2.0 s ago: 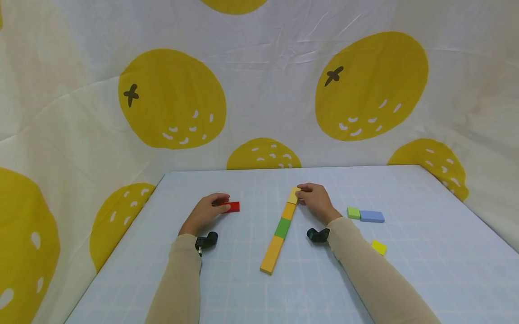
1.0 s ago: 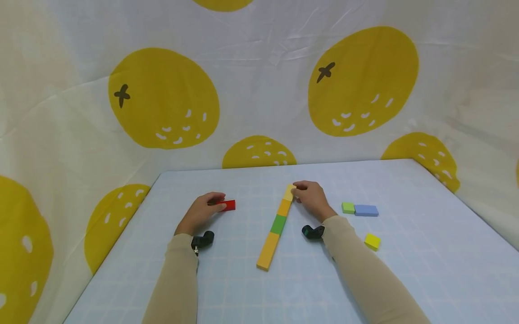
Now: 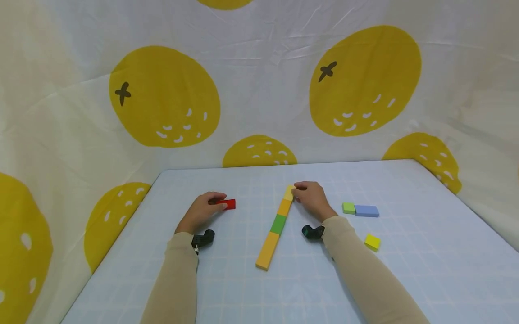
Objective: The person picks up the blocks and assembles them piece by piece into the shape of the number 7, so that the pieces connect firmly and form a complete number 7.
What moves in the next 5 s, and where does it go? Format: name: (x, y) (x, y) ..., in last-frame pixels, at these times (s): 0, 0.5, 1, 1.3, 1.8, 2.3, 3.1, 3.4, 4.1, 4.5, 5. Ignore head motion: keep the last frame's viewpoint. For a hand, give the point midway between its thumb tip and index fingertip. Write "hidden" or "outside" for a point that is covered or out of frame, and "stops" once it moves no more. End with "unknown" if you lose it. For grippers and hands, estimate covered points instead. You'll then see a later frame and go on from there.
right hand: (293, 189) (292, 191) (292, 190) (291, 191) (291, 193) (291, 193) (294, 190) (294, 190) (297, 188) (301, 188) (308, 190)

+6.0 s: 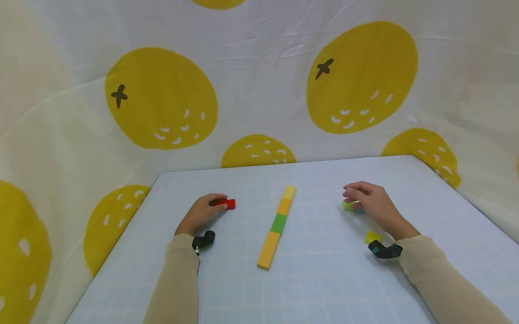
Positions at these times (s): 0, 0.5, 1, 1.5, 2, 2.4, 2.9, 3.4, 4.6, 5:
right hand: (347, 189) (363, 189) (374, 190) (379, 191) (380, 199) (378, 212) (370, 228) (371, 235) (372, 236) (368, 232)

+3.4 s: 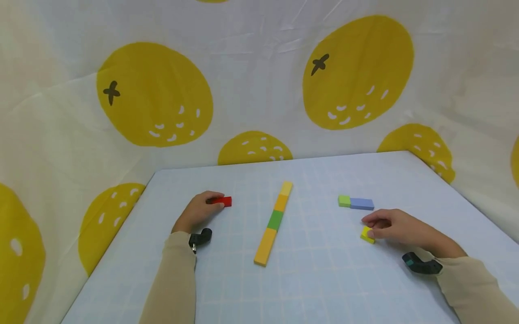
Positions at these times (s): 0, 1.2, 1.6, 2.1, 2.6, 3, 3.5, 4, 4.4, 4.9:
small bright yellow square block: (368, 234) (367, 232) (365, 229) (355, 225) (337, 217) (321, 208) (315, 199) (308, 190) (304, 185) (302, 181)
right hand: (367, 230) (368, 230) (364, 227) (354, 224) (336, 216) (320, 207) (315, 196) (310, 187) (308, 183) (306, 178)

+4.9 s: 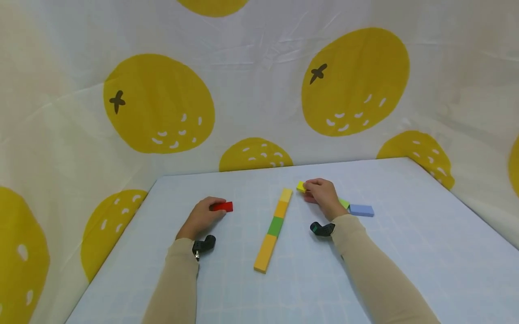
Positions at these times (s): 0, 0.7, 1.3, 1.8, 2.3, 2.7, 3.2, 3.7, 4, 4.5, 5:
small bright yellow square block: (302, 187) (300, 184) (298, 182) (296, 183) (294, 183) (292, 183) stops
right hand: (305, 184) (303, 180) (299, 182) (297, 181) (295, 182) stops

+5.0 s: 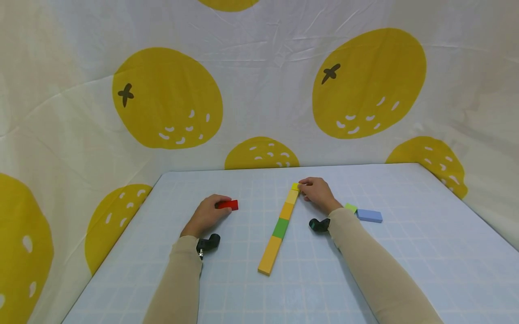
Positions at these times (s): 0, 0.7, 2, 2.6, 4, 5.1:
right hand: (299, 186) (299, 186) (303, 187) (313, 188) (374, 196) (373, 209)

